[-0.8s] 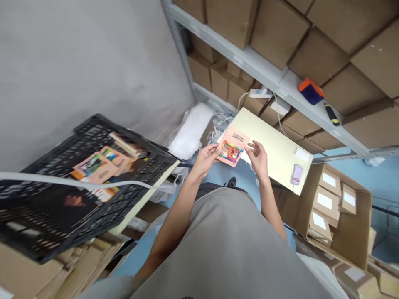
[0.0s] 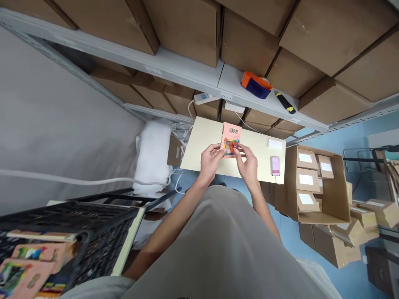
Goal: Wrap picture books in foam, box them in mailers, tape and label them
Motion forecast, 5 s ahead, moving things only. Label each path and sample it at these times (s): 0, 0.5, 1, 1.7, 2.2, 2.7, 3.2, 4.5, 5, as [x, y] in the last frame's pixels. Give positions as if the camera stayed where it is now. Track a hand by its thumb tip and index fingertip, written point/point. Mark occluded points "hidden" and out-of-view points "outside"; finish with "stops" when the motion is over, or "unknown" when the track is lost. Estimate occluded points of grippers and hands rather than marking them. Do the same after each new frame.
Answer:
small pink picture book: [231, 140] [228, 135] [221, 132] [237, 139] [242, 134] [236, 136] [236, 135] [237, 141] [242, 142]
left hand: [229, 149]/[224, 147] [221, 144]/[221, 136] [217, 137]/[218, 137] [229, 139]/[229, 143] [243, 145]/[243, 142] [229, 136]/[228, 138] [232, 140]/[230, 134] [232, 139]/[229, 144] [245, 143]/[246, 145]
right hand: [235, 150]/[235, 145] [232, 139]/[233, 139] [230, 139]/[232, 136] [244, 140]/[238, 140] [241, 138]/[237, 139] [244, 138]/[240, 136] [239, 137]/[236, 138] [246, 139]/[244, 146] [247, 141]/[243, 143]

